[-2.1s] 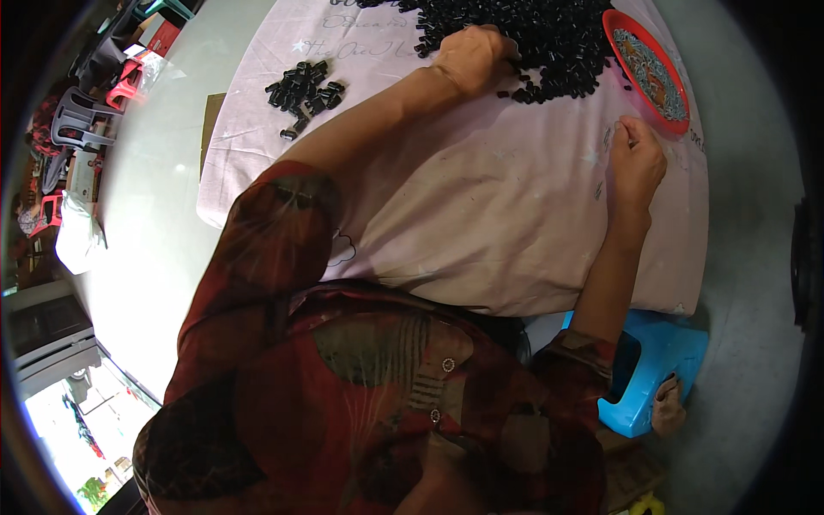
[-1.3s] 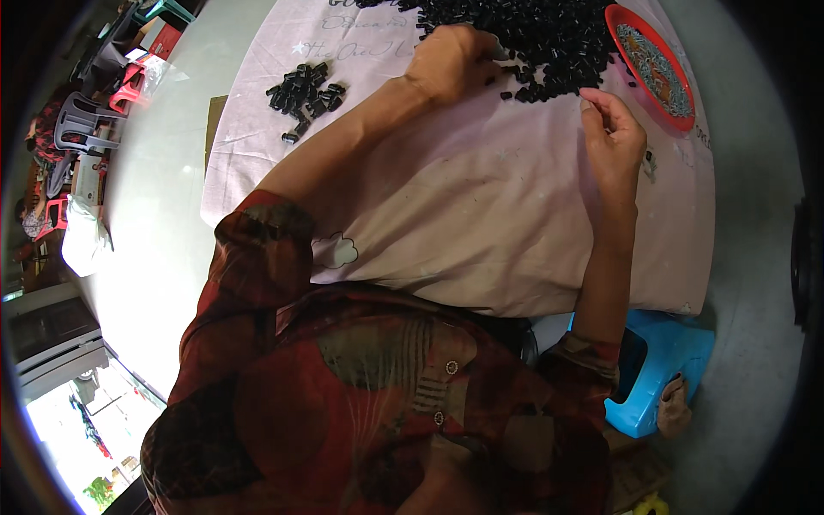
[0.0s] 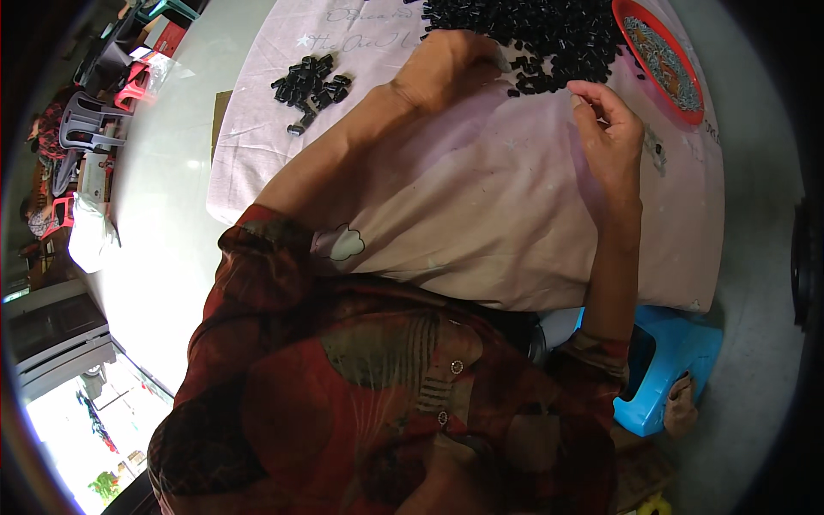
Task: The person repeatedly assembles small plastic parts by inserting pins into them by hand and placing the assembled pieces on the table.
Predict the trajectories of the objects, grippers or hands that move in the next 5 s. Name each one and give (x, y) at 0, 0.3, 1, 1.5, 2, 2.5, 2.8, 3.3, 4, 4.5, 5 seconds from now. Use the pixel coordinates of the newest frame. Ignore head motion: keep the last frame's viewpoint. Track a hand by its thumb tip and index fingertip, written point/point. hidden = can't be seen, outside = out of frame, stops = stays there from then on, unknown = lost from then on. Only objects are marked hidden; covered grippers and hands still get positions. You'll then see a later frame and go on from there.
small metal pin: (570, 91) (548, 90) (532, 97) (525, 105) hidden hidden hidden hidden hidden hidden hidden
small black plastic part: hidden (509, 75) (527, 89) (526, 101) (546, 97) (563, 98) (567, 102) (573, 97) (575, 95) (563, 73) (533, 68)
left hand: (500, 77)/(499, 68) (501, 67)/(506, 68) (514, 78)/(521, 75) (519, 98)/(513, 96) (494, 103)/(497, 90) (477, 57)/(478, 43) (511, 96)/(515, 75) (496, 45)/(505, 31) (497, 56)/(498, 49) (488, 58)/(493, 50) (492, 72)/(486, 69)
right hand: (581, 101)/(574, 85) (560, 98)/(552, 86) (541, 102)/(540, 85) (534, 109)/(529, 91) (557, 110)/(550, 91) (565, 107)/(564, 94) (566, 104)/(568, 99) (573, 101)/(576, 96) (572, 99)/(575, 94) (563, 76)/(563, 62) (539, 69)/(538, 61)

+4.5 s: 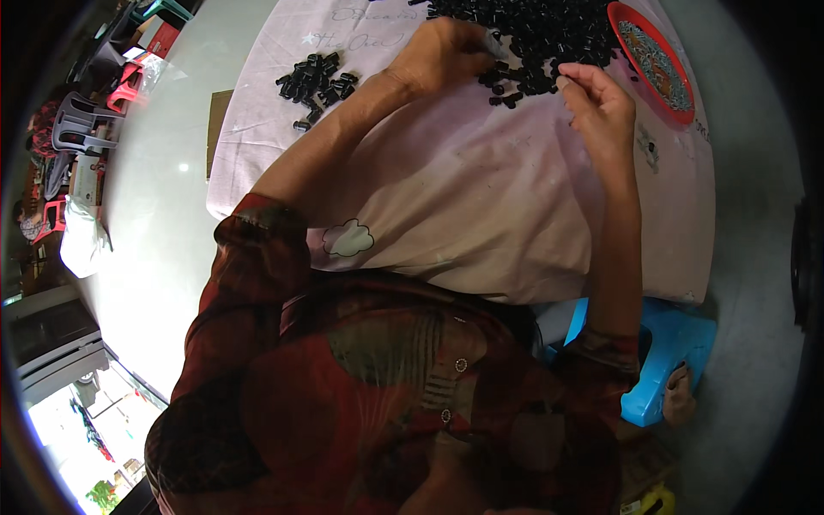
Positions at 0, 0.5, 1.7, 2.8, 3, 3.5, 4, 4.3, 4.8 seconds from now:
small black plastic part: (560, 75) (532, 70) (523, 63) (505, 70) (505, 71) (489, 83) (477, 109) (478, 122) (451, 137)
small black plastic part: hidden hidden (501, 70) (500, 66) (500, 67) (486, 79) (480, 103) (478, 117) (449, 134)
left hand: (488, 60)/(492, 52) (492, 73)/(486, 70) (494, 75)/(497, 60) (486, 62)/(490, 62) (484, 64)/(490, 64) (478, 77)/(477, 79) (473, 95)/(473, 107) (473, 116)/(457, 125) (448, 132)/(433, 141)
right hand: (560, 78)/(560, 64) (538, 71)/(536, 63) (534, 67)/(529, 56) (511, 73)/(512, 63) (510, 76)/(509, 67) (490, 87)/(493, 77) (464, 115)/(467, 75) (458, 125)/(480, 109) (437, 143)/(463, 135)

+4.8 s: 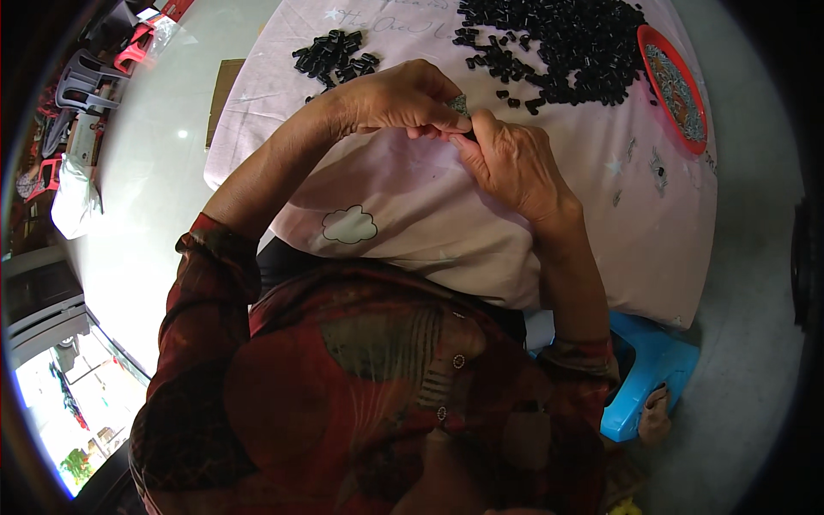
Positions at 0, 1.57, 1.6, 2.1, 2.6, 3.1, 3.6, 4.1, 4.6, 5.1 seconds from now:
small metal pin: hidden hidden hidden hidden hidden (576, 109) (546, 109) (548, 102) (543, 97) (539, 98)
left hand: (467, 128)/(451, 135) (510, 84)/(506, 84) (511, 84)/(506, 84) (520, 85)/(521, 88) (525, 83)/(525, 81) (538, 99)/(538, 101) (536, 104)/(532, 106) (531, 96)/(529, 101) (528, 87)/(534, 90) (528, 86)/(531, 87)
right hand: (454, 138)/(481, 133) (650, 151)/(655, 147) (648, 152)/(652, 148) (641, 152)/(647, 148) (642, 145)/(645, 139) (592, 121)/(590, 108) (557, 117)/(556, 105) (566, 103)/(566, 86) (550, 101)/(551, 93) (546, 102)/(548, 96)

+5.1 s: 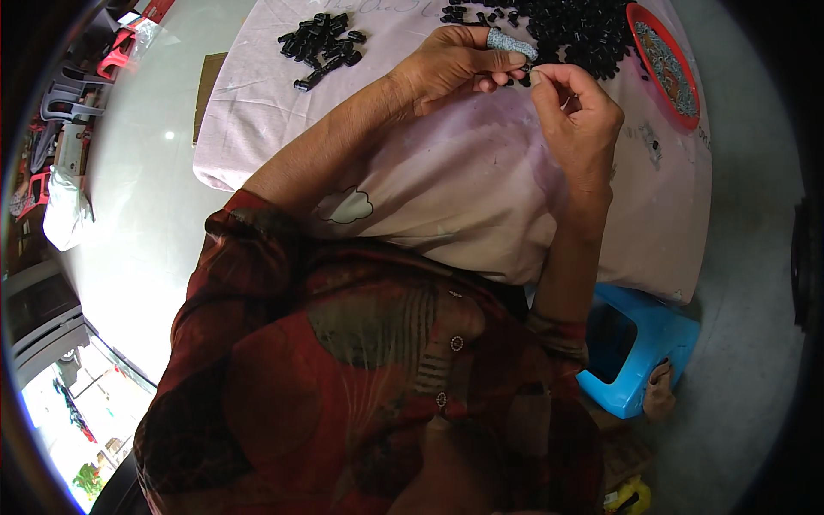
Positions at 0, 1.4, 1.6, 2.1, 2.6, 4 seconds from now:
small black plastic part: (528, 66) (528, 65) (524, 64) (577, 80) (584, 79) (562, 59)
left hand: (519, 60)/(522, 61) (522, 60)/(517, 63) (520, 63)/(516, 68) (508, 65)/(509, 48) (518, 15)/(516, 8) (515, 45)/(520, 49)
right hand: (538, 75)/(540, 69) (534, 75)/(537, 67) (531, 75)/(530, 64) (586, 91)/(572, 70) (581, 80)/(585, 76) (561, 66)/(569, 59)

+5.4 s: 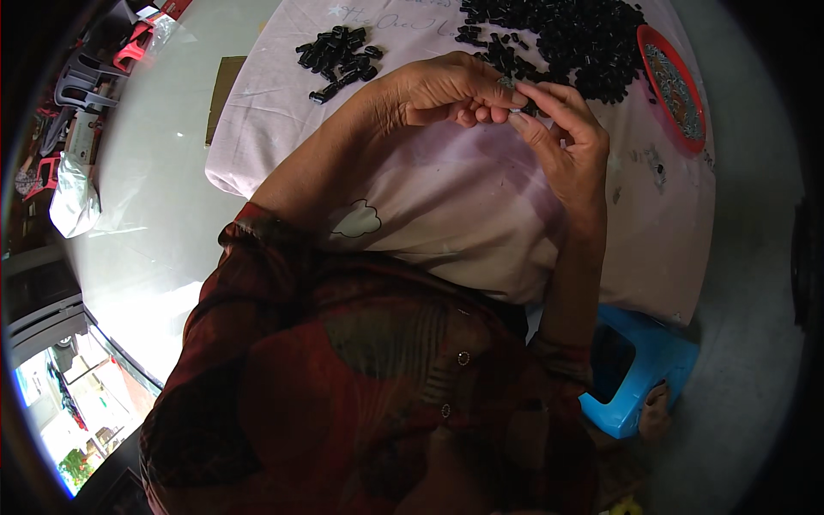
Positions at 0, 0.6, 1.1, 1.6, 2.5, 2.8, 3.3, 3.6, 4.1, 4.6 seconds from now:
small black plastic part: (529, 109) (510, 112) hidden hidden hidden hidden hidden hidden hidden hidden
small black plastic part: (528, 103) (507, 108) hidden hidden hidden hidden hidden hidden hidden hidden
small black plastic part: hidden hidden hidden hidden (533, 89) (534, 94) (546, 104) (578, 100) (579, 95) (559, 92)
left hand: (522, 101)/(506, 109) (508, 105)/(498, 118) (392, 45)/(395, 33) (504, 63)/(511, 57) (524, 85)/(529, 81) (526, 93)/(531, 87) (518, 78)/(509, 80) (515, 57)/(516, 51) (538, 79)/(538, 80) (540, 86)/(541, 87)
right hand: (520, 116)/(523, 83) (505, 119)/(507, 90) (600, 131)/(604, 125) (606, 121)/(610, 118) (547, 99)/(555, 84) (541, 102)/(552, 87) (551, 113)/(543, 91) (582, 111)/(579, 95) (580, 101)/(585, 89) (561, 100)/(564, 83)

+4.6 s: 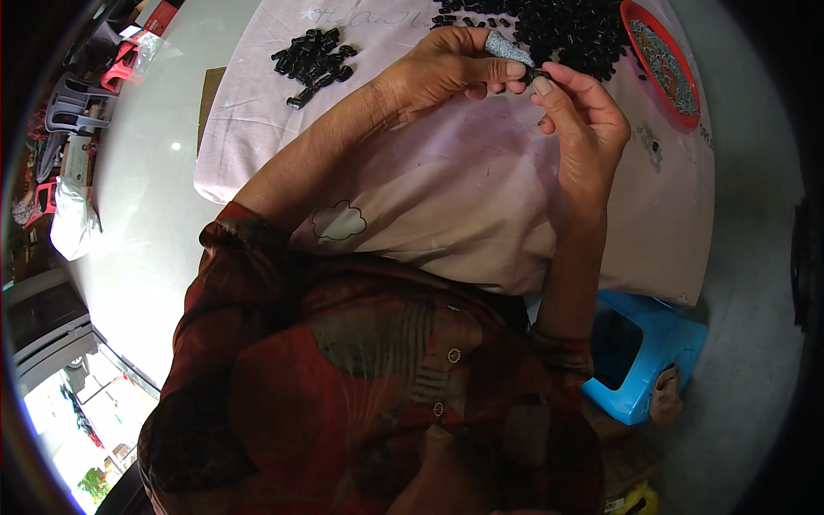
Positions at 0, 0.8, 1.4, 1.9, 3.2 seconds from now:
small black plastic part: (541, 75) (515, 84) (511, 115) hidden hidden
small black plastic part: (529, 73) (508, 83) (508, 112) hidden hidden
left hand: (520, 70)/(521, 71) (502, 73)/(510, 69) (506, 113)/(493, 128) (486, 117)/(488, 125) (471, 108)/(475, 123)
right hand: (543, 83)/(546, 65) (510, 91)/(515, 72) (493, 115)/(496, 94) (480, 122)/(485, 99) (454, 126)/(464, 103)

